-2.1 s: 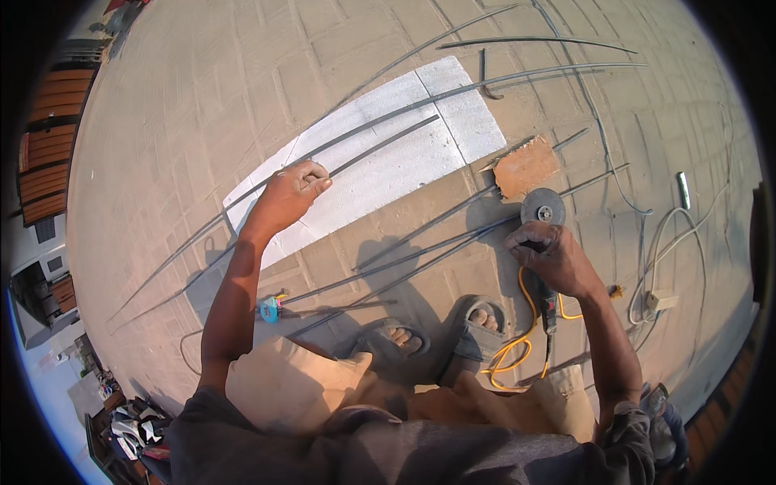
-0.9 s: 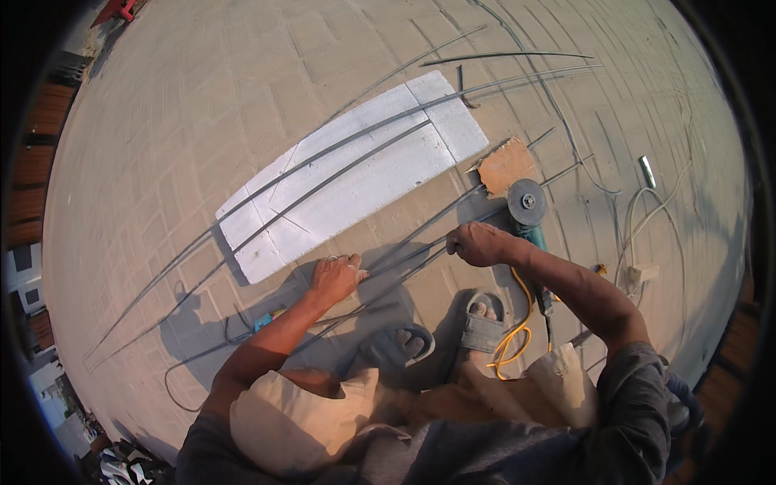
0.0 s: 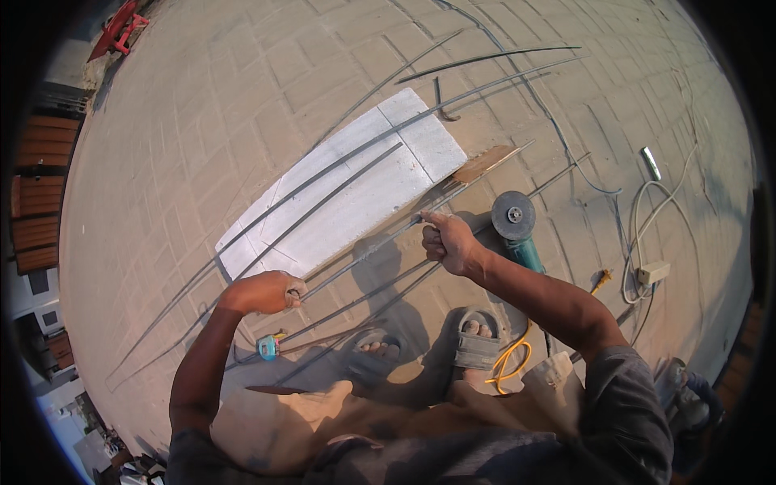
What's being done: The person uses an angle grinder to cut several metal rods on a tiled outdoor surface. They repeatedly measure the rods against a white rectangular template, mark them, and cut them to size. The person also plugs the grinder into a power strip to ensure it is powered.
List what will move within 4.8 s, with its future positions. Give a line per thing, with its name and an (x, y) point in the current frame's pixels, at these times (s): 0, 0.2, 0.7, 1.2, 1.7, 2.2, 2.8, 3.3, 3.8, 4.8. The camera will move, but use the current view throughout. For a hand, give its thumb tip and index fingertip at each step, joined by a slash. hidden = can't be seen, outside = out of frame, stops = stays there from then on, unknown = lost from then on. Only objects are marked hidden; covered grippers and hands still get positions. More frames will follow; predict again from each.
short straight metal rod: (406, 227) (420, 228) (283, 176) (279, 169) (299, 156) (277, 192) (296, 198) (303, 191) (329, 176) (300, 188)
small white chalk piece: hidden hidden hidden hidden hidden hidden hidden (219, 233) (266, 195) hidden
left hand: (299, 304)/(300, 293) (288, 309)/(285, 295) (252, 254)/(254, 255) (238, 222)/(237, 217) (263, 190)/(261, 184) (226, 242)/(225, 235) (235, 243)/(235, 235) (255, 229)/(247, 217) (290, 198)/(296, 199) (287, 203)/(279, 193)
right hand: (426, 213)/(421, 223) (393, 231)/(394, 245) (298, 208)/(303, 210) (344, 181)/(339, 178) (318, 208)/(317, 204) (295, 183)/(301, 187) (311, 189)/(316, 192) (313, 183)/(319, 180) (310, 179)/(310, 170) (288, 195)/(289, 189)

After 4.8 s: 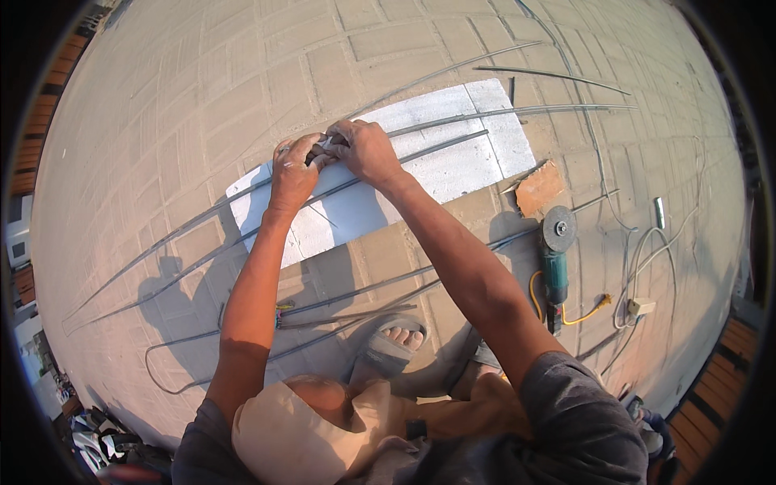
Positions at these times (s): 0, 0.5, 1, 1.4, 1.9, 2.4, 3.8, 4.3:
short straight metal rod: (333, 144) (335, 148) (309, 163) (307, 161) (307, 162) (311, 159) (305, 164) (317, 158)
small white chalk piece: hidden hidden (264, 170) (178, 239) (186, 226) (192, 222) (180, 249) (178, 253)
left hand: (326, 157)/(321, 143) (331, 157)/(323, 150) (273, 159)/(264, 165) (178, 237)/(175, 236) (185, 224)/(185, 221) (192, 228)/(191, 224) (191, 241)/(189, 241) (177, 248)/(176, 247)
right hand: (334, 149)/(336, 141) (336, 151)/(335, 151) (353, 149)/(345, 143) (355, 144)/(350, 140) (353, 146)/(348, 142) stops

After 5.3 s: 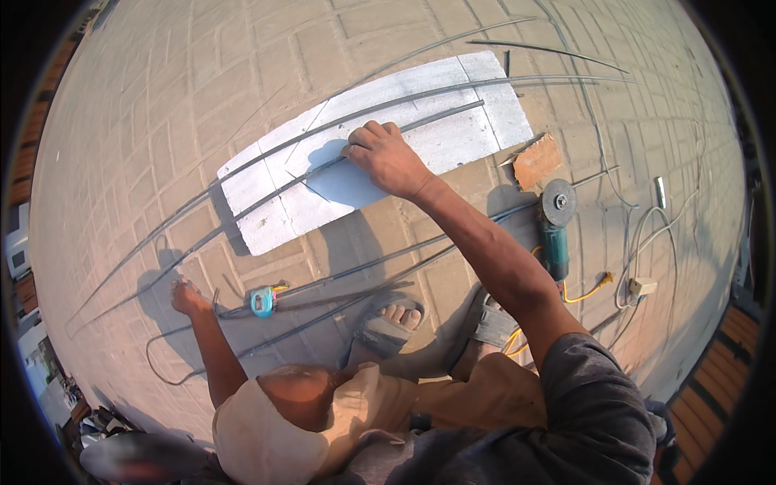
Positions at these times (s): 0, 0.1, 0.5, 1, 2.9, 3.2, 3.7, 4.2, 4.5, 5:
short straight metal rod: (333, 161) (336, 160) (326, 161) (318, 167) (334, 158) (333, 147) (326, 131) (494, 92) (523, 76) (489, 62)
long U-bent metal rod: (222, 227) (222, 227) (222, 227) (222, 227) (243, 221) (222, 222) (214, 216) (254, 215) (302, 179) (324, 185)
small white chalk piece: (176, 259) (176, 260) (178, 267) (200, 249) hidden hidden hidden hidden (307, 167) (227, 192)
left hand: (182, 280)/(176, 278) (182, 280)/(175, 279) (176, 266)/(176, 265) (199, 246)/(199, 245) (170, 258)/(173, 250) (168, 254)/(172, 248) (164, 247)/(169, 247) (271, 194)/(276, 192) (304, 173)/(308, 172) (317, 189)/(321, 189)
right hand: (358, 159)/(348, 153) (361, 157)/(351, 151) (383, 147)/(360, 140) (383, 146)/(359, 141) (353, 141)/(351, 134) (348, 141)/(350, 138) (358, 122)/(356, 116) (560, 88)/(555, 81) (580, 79)/(576, 71) (547, 75)/(539, 64)

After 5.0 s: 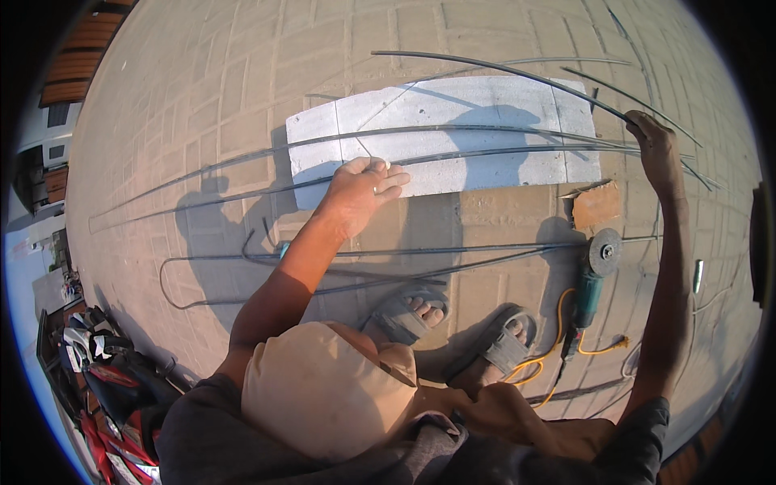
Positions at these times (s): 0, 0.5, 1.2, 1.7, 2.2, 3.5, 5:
short straight metal rod: (582, 96) (337, 119) (308, 138) (301, 134) (282, 147) (280, 147) (287, 142)
small white chalk piece: (294, 140) (233, 145) (232, 146) (244, 136) hidden (203, 173) hidden
left hand: (386, 164)/(388, 165) (233, 146)/(237, 144) (232, 146)/(234, 145) (240, 141)/(244, 140) (243, 157)/(241, 158) (202, 171)/(201, 169) (211, 177)/(207, 180)
right hand: (632, 126)/(628, 114) (344, 124)/(345, 128) (337, 136)/(339, 138) (347, 133)/(341, 131) (345, 136)/(338, 133) (347, 136)/(344, 131) (347, 135)/(344, 129)

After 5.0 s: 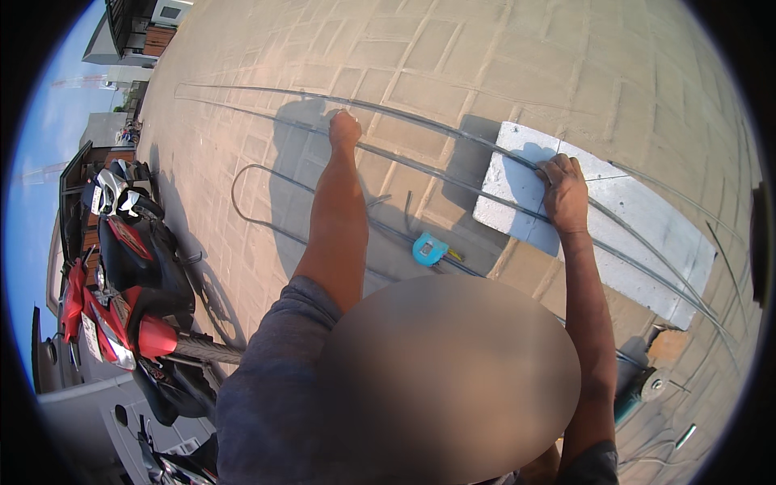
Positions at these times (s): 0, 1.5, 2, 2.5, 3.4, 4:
short straight metal rod: (479, 139) (475, 142) (477, 139) (479, 192) (486, 196) (480, 191)
small white chalk piece: hidden (344, 103) (322, 133) hidden hidden (333, 148)
left hand: (350, 115)/(342, 115) (341, 103)/(333, 108) (324, 133)/(328, 133) (320, 158)/(323, 153) (310, 168)/(314, 168) (333, 148)/(332, 148)
right hand: (541, 173)/(540, 165) (537, 173)/(536, 165) (544, 173)/(538, 170) (507, 214)/(506, 205) (530, 222)/(524, 208) (544, 222)/(538, 210)

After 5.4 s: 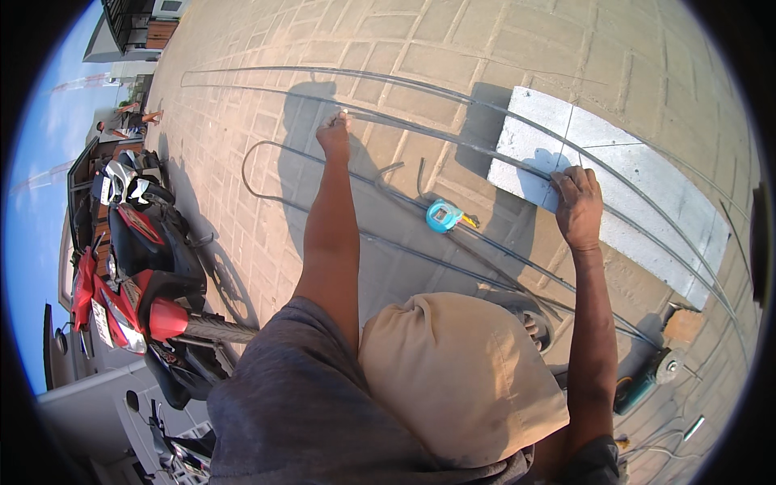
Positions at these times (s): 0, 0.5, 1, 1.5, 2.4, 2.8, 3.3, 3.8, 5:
short straight metal rod: (495, 155) (491, 155) (491, 157) (504, 141) (587, 41) (587, 41) (587, 41) hidden hidden
small white chalk piece: (343, 114) (348, 105) (348, 137) (334, 131) (528, 92) (675, 189) hidden hidden hidden
cream power strip: (624, 472) (624, 472) (624, 472) (624, 472) (624, 472) (624, 472) (624, 472) (622, 464) (650, 470)
black plug with cord: hidden hidden hidden hidden hidden (614, 480) (614, 480) (611, 472) (636, 482)
left hand: (343, 113)/(343, 112) (353, 107)/(349, 106) (348, 137)/(346, 137) (342, 129)/(334, 127) (528, 103)/(535, 87) (668, 199)/(678, 196) (683, 336)/(691, 346) (696, 384)/(702, 388) outside/(647, 460)
right hand: (557, 185)/(555, 176) (555, 185)/(553, 174) (551, 184)/(550, 176) (558, 164)/(552, 158) (668, 372)/(674, 374) (623, 399)/(625, 402) (582, 477)/(585, 475) (608, 464)/(610, 464) (635, 470)/(635, 468)

